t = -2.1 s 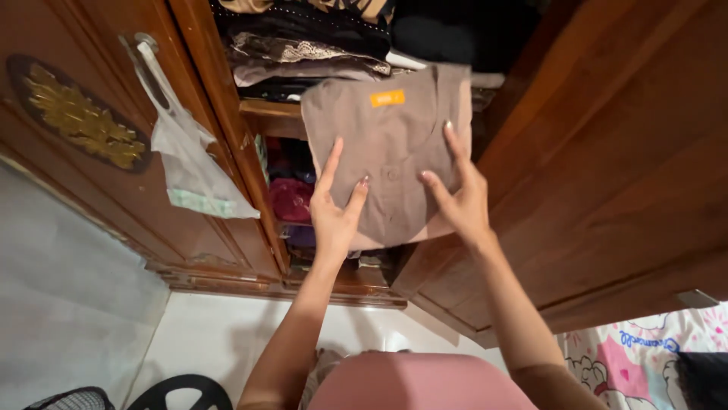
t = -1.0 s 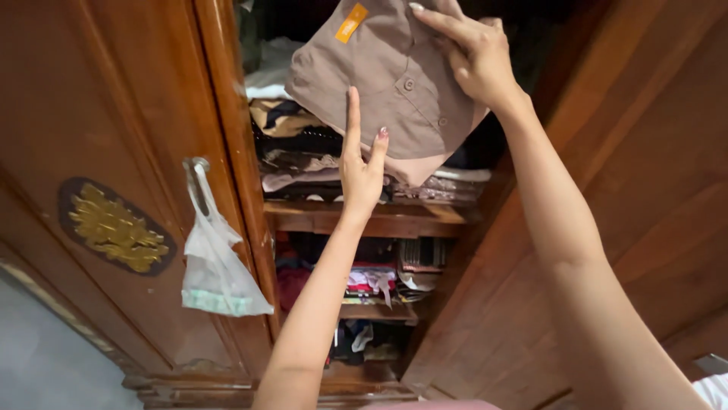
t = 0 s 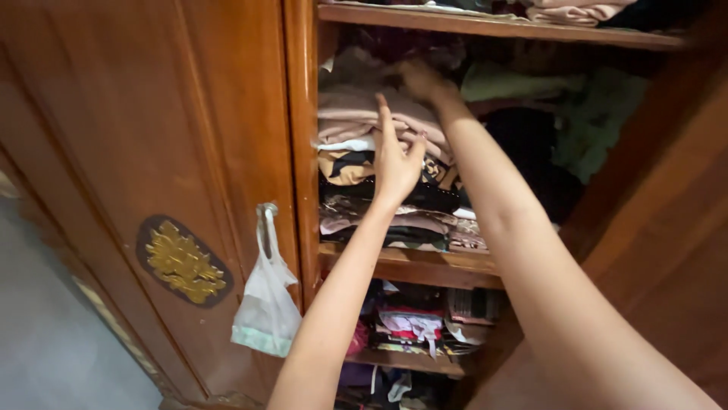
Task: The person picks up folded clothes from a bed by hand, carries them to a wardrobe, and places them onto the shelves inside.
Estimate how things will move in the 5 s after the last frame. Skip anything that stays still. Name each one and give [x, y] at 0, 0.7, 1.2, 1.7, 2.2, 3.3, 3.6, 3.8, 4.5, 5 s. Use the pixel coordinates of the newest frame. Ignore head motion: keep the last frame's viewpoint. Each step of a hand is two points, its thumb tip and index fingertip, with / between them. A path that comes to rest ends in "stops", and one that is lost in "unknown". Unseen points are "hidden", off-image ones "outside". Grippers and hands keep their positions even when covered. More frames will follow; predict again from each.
folded taupe and pink shirts: [375, 108] [378, 97] [381, 99] [375, 96] [383, 99] [373, 70] stops
left hand: [419, 138]/[375, 96] [373, 61]/[373, 51] [362, 95]/[356, 83] [378, 77]/[355, 85] [371, 85]/[363, 82] [378, 109]/[373, 87] [372, 105]/[339, 86] [386, 83]/[356, 60] [364, 63]/[359, 50] [403, 96]/[401, 62]
right hand: [402, 86]/[379, 70] [389, 66]/[395, 59] [381, 99]/[392, 85] [392, 83]/[393, 77] [396, 95]/[396, 91] [401, 114]/[401, 92] [428, 95]/[447, 86] [437, 78]/[458, 64] [431, 87]/[453, 82] [430, 102]/[453, 84]

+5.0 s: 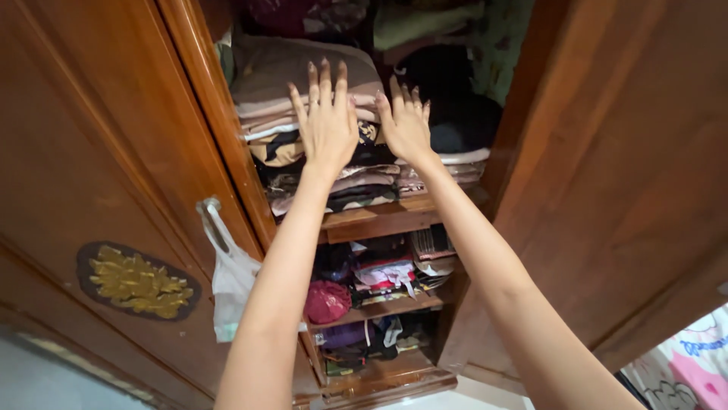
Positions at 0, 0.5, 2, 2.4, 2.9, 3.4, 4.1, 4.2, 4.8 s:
left hand: [351, 100]/[340, 64] [368, 174]/[340, 140] outside outside outside outside outside outside outside
right hand: [379, 101]/[397, 77] [380, 171]/[392, 135] outside outside outside outside outside outside outside

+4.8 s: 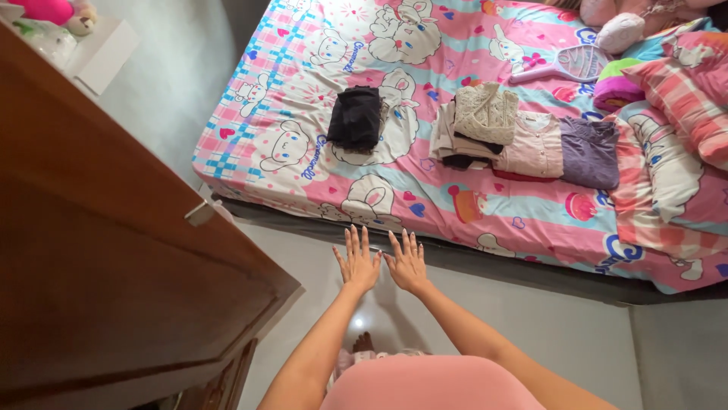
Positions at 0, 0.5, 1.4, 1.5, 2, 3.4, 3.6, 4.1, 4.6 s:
folded plain black garment: [355, 120] [355, 120] [355, 120] [355, 120] [355, 120] [355, 120] [355, 120] [345, 133] [350, 148]
left hand: [380, 253]/[362, 228] [371, 212]/[356, 188] [370, 147]/[355, 129] [369, 143]/[354, 126] [354, 124]/[343, 108] [344, 110]/[329, 105] [346, 110]/[326, 107] [335, 119]/[320, 113] [322, 103]/[311, 94]
right hand: [385, 257]/[392, 232] [373, 213]/[381, 194] [377, 149]/[384, 133] [376, 145]/[382, 130] [362, 122]/[368, 108] [338, 92]/[339, 78] [338, 95]/[338, 84] [337, 91]/[339, 88] [333, 77]/[332, 68]

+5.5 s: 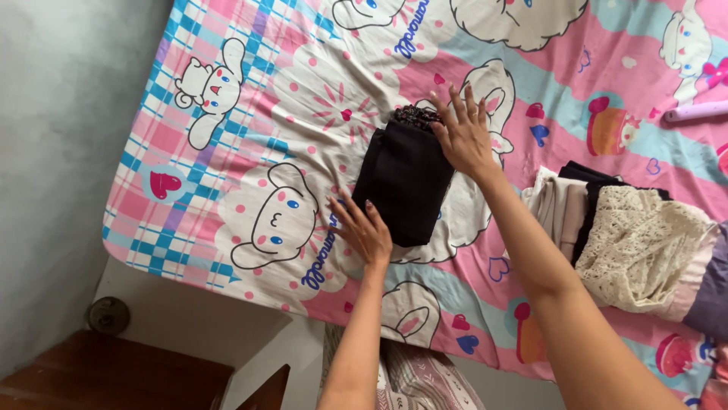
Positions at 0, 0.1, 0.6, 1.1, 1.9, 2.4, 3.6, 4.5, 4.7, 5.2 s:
left hand: [369, 203]/[342, 190] [377, 198]/[349, 183] [391, 207]/[377, 183] [371, 205]/[351, 185] [381, 151]/[371, 128] [458, 171]/[474, 157] [464, 182]/[480, 164] [446, 212]/[446, 185] [402, 183]/[388, 161] [407, 190]/[397, 166]
right hand: [434, 125]/[435, 94] [429, 130]/[430, 99] [389, 163]/[378, 137] [439, 148]/[449, 116] [501, 171]/[522, 156] [447, 186]/[477, 167] [442, 217]/[476, 197] [432, 219]/[446, 198] [476, 215]/[499, 203] [468, 206]/[490, 189]

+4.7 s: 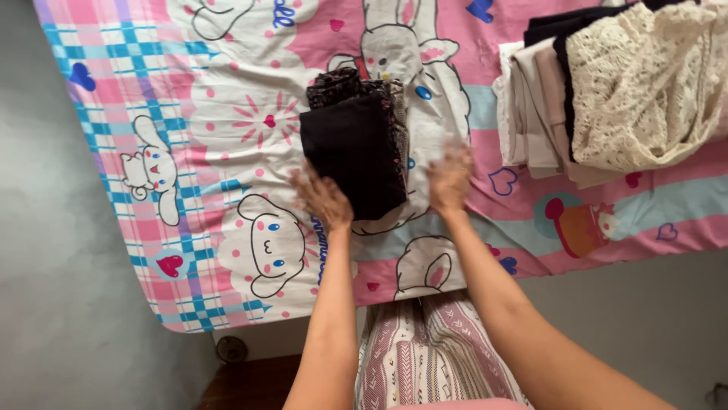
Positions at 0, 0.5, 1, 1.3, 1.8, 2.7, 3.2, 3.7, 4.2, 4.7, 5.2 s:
left hand: [327, 178]/[305, 163] [318, 195]/[301, 173] [331, 151]/[315, 129] [294, 180]/[272, 168] [347, 151]/[333, 125] [329, 184]/[305, 167] [279, 236]/[254, 234] [295, 216]/[268, 208] [286, 254]/[264, 255] [294, 211]/[249, 208] [317, 212]/[274, 199]
right hand: [426, 163]/[443, 139] [398, 169]/[412, 139] [389, 132]/[401, 108] [409, 148]/[424, 119] [351, 134]/[340, 116] [307, 160]/[292, 137] [303, 114]/[295, 83] [267, 206]/[256, 194] [256, 153]/[249, 138] [257, 181]/[266, 170] [252, 176]/[253, 165]

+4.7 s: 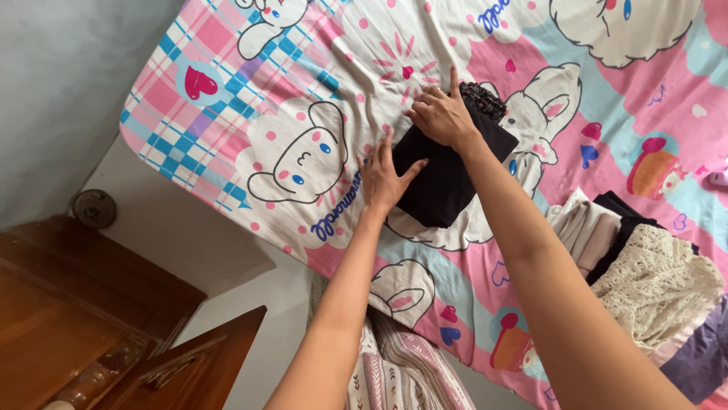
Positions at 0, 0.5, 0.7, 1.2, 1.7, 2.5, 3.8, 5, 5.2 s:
folded plain black garment: [448, 166] [447, 168] [447, 168] [448, 175] [485, 124] [463, 153] [497, 152] stops
left hand: [424, 163]/[389, 128] [432, 180]/[401, 138] [432, 180]/[407, 140] [440, 188]/[445, 147] [459, 131]/[491, 112] [482, 131]/[490, 106] [423, 159]/[416, 127] [452, 142]/[458, 113] [523, 135]/[544, 108]
right hand: [408, 115]/[415, 113] [414, 108]/[423, 101] [420, 108]/[434, 107] [470, 191]/[467, 141] [500, 164]/[513, 143] [489, 149]/[514, 127] [490, 234]/[525, 229] [519, 217]/[549, 213] [543, 158]/[577, 148]

